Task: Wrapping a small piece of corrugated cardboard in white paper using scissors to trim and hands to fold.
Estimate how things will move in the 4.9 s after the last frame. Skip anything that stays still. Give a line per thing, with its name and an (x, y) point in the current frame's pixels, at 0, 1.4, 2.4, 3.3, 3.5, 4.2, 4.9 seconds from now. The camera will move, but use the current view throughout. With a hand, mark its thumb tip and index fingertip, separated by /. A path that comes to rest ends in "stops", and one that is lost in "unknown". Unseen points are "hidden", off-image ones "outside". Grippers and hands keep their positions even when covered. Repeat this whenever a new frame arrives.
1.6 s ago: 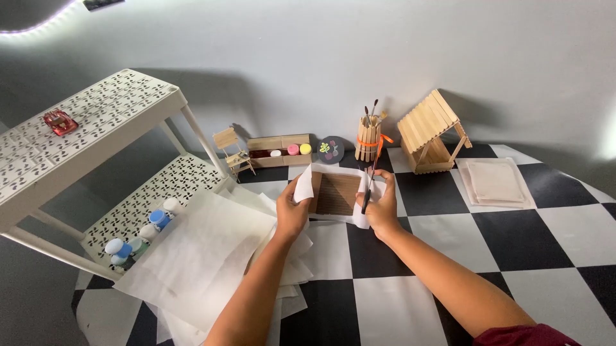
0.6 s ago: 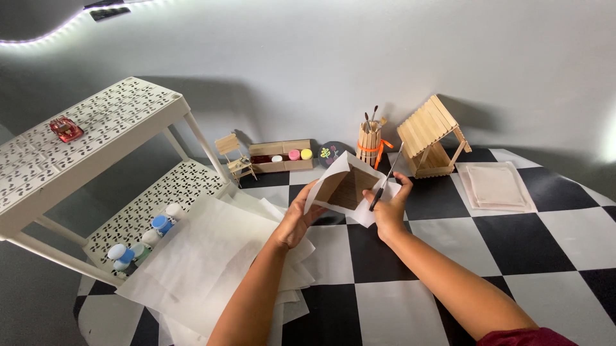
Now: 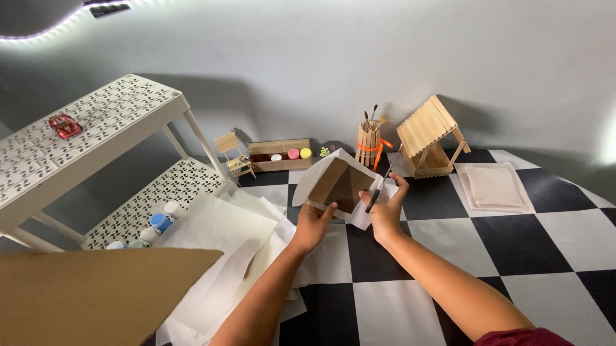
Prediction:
small corrugated cardboard piece: (341, 186) (291, 168) (292, 167) (310, 159) (332, 145) (316, 196) (336, 203)
white wrapping paper sheet: (341, 185) (289, 171) (293, 167) (314, 163) (341, 150) (318, 202) (333, 215)
black-handled scissors: (380, 186) (337, 211) (333, 218) (359, 202) (364, 189) (366, 193) (375, 194)
left hand: (338, 196)/(332, 200) (296, 180)/(284, 181) (296, 179)/(297, 182) (312, 171)/(315, 173) (335, 163)/(339, 164) (302, 200)/(300, 199) (322, 206)/(321, 196)
right hand: (355, 193)/(386, 176) (324, 212)/(325, 222) (317, 226)/(320, 231) (347, 203)/(340, 209) (346, 206)/(338, 211) (367, 190)/(348, 193) (350, 208)/(366, 186)

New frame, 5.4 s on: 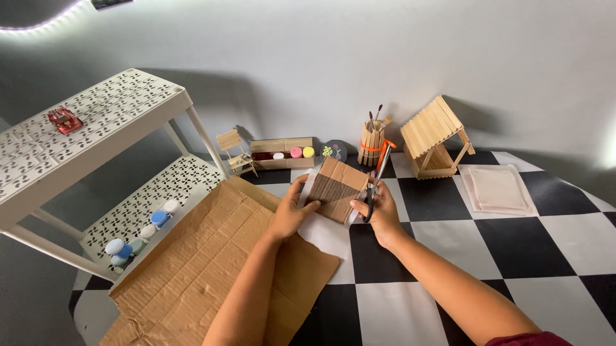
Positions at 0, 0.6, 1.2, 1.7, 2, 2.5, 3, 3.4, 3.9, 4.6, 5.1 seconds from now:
small corrugated cardboard piece: (337, 190) (304, 174) (308, 177) (310, 178) (311, 179) (304, 173) (334, 213) (341, 216) (338, 218) (332, 201) (347, 180)
white wrapping paper sheet: (331, 210) (305, 201) (307, 206) (308, 207) (309, 207) (304, 202) (325, 230) (335, 224) (333, 223) (330, 200) (339, 177)
black-handled scissors: (373, 188) (372, 215) (372, 221) (372, 222) (372, 222) (375, 210) (372, 190) (391, 181) (384, 186) (379, 188) (394, 184)
left hand: (319, 204)/(314, 177) (295, 191)/(289, 174) (298, 192)/(291, 173) (298, 194)/(290, 173) (300, 194)/(293, 174) (294, 190)/(286, 171) (319, 221)/(324, 193) (323, 222)/(329, 194) (317, 221)/(326, 197) (312, 199)/(302, 171) (289, 195)/(309, 174)
right hand: (350, 203)/(366, 180) (373, 234)/(368, 229) (376, 242)/(369, 234) (376, 243)/(368, 235) (376, 242)/(369, 236) (374, 228)/(372, 222) (377, 185)/(360, 193) (373, 184)/(374, 174) (358, 196)/(363, 181) (349, 205)/(364, 188) (361, 189)/(378, 180)

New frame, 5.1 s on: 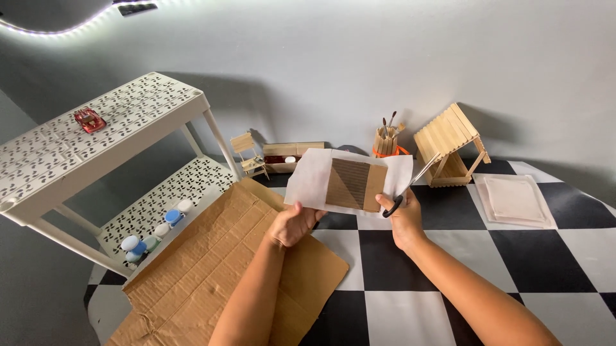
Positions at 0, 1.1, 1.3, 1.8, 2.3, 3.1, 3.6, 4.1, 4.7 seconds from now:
small corrugated cardboard piece: (356, 185) (329, 173) (315, 166) (311, 165) (297, 162) (346, 197) (346, 192) (343, 198) (274, 173)
white wrapping paper sheet: (348, 183) (327, 174) (311, 168) (305, 168) (296, 167) (339, 196) (339, 191) (334, 196) (275, 175)
black-handled scissors: (404, 191) (381, 196) (364, 208) (350, 223) (346, 225) (390, 195) (390, 197) (387, 199) (344, 229)
left hand: (299, 199)/(319, 178) (311, 192)/(304, 187) (302, 186)/(294, 182) (298, 188)/(292, 181) (287, 184)/(282, 181) (324, 197)/(319, 195) (321, 202)/(315, 196) (345, 212)/(329, 193) (277, 176)/(283, 190)
right hand: (370, 195)/(388, 186) (358, 208)/(366, 201) (353, 212)/(350, 213) (340, 230)/(338, 229) (337, 232)/(336, 238) (397, 190)/(367, 188) (362, 205)/(372, 196) (359, 207)/(373, 197) (341, 232)/(335, 242)

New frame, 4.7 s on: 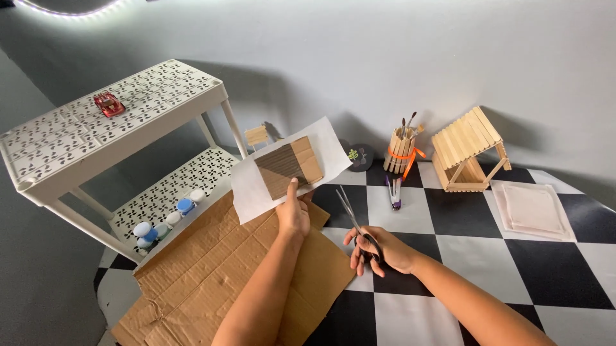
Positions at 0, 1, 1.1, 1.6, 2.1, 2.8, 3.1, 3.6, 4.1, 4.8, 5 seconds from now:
small corrugated cardboard piece: (289, 168) (305, 169) (305, 169) (297, 170) (311, 170) (341, 184) (338, 183) (337, 183) (343, 188) stops
white wrapping paper sheet: (290, 170) (307, 169) (307, 169) (298, 171) (307, 170) (336, 185) stops
black-handled scissors: (358, 229) (358, 228) (358, 228) (360, 224) (410, 187) (438, 198) (436, 187) (441, 196) stops
left hand: (293, 171)/(296, 185) (309, 177)/(303, 178) (310, 176)/(303, 177) (301, 176)/(295, 181) (311, 181)/(292, 177) (335, 193)/(323, 179) (331, 192)/(317, 177) (334, 190)/(317, 178) (342, 197)/(331, 184) (348, 185)/(320, 177) (345, 183)/(319, 177)
right hand: (355, 232)/(347, 242) (349, 236)/(350, 242) (348, 236)/(350, 241) (352, 243)/(360, 236) (417, 209)/(424, 192) (438, 212)/(449, 203) (436, 205)/(444, 200) (369, 217)/(371, 219) (369, 221)/(369, 217) (374, 213)/(369, 210) (376, 213)/(368, 209)

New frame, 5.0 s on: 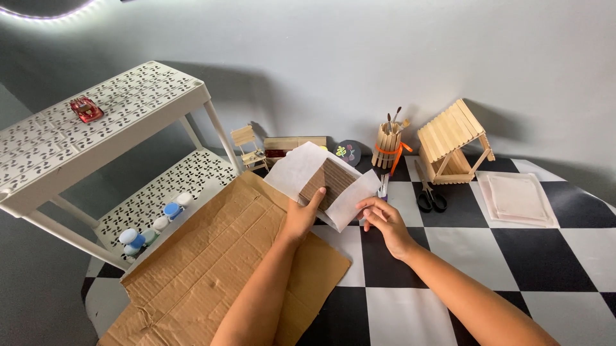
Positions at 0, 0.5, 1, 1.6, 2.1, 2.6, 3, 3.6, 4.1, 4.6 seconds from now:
small corrugated cardboard piece: (329, 185) (327, 184) (335, 188) (331, 186) (331, 186) (333, 185) (342, 189) stops
white wrapping paper sheet: (323, 185) (323, 184) (326, 184) (328, 187) (328, 188) (330, 187) (333, 190) (336, 187) stops
left hand: (332, 182)/(307, 176) (328, 182)/(307, 176) (330, 180)/(306, 177) (321, 175)/(298, 175) (325, 177)/(298, 176) (330, 179)/(302, 173) (340, 188)/(312, 176) (348, 194)/(322, 181) (348, 188)/(319, 182) (356, 207)/(325, 185)
right hand: (365, 209)/(357, 206) (360, 216)/(356, 211) (359, 208)/(355, 207) (365, 208)/(366, 202) (370, 210)/(371, 205) (365, 203)/(368, 198) (359, 210)/(364, 208) (369, 204)/(368, 202) (369, 207)/(392, 190) (369, 206)/(390, 183)

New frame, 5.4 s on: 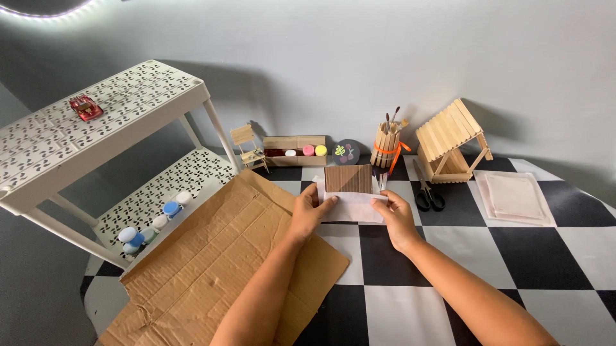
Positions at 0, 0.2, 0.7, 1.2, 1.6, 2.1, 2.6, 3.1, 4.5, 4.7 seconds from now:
small corrugated cardboard piece: (348, 182) (348, 182) (360, 194) (363, 187) (360, 188) (355, 193) (357, 191) (352, 192) (358, 195) (358, 192)
left hand: (340, 198)/(334, 186) (338, 198)/(335, 187) (347, 205)/(344, 193) (348, 211)/(343, 185) (340, 193)/(333, 188) (325, 187)/(327, 184) (333, 187)/(332, 186) (324, 185)/(324, 185) (348, 195)/(342, 194) (341, 193)/(337, 196)
right hand: (371, 201)/(374, 197) (369, 199)/(371, 196) (374, 195)/(391, 176) (378, 195)/(383, 189) (373, 195)/(374, 198) (367, 203)/(373, 214) (367, 202)/(369, 208) (362, 201)/(363, 203) (372, 198)/(372, 193) (378, 193)/(376, 188)

